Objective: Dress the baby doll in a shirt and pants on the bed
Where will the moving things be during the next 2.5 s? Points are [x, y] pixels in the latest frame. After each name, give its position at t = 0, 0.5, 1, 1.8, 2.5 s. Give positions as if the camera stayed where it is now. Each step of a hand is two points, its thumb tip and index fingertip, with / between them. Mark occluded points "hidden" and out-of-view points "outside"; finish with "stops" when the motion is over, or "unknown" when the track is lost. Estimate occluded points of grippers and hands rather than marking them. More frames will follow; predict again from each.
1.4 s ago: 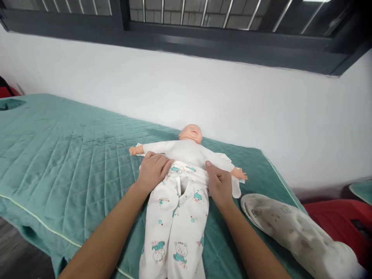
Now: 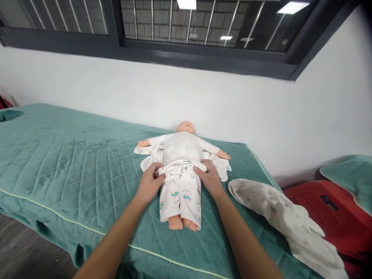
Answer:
white baby pants with teal print: [181, 191] [179, 201] [180, 206] [180, 221] hidden
left hand: [163, 174]/[164, 168] [162, 183]/[166, 174] [172, 245]/[167, 196] [156, 226]/[168, 206] unknown
right hand: [194, 166]/[198, 168] [195, 200]/[199, 205] [198, 191]/[196, 196] [187, 236]/[188, 218] unknown

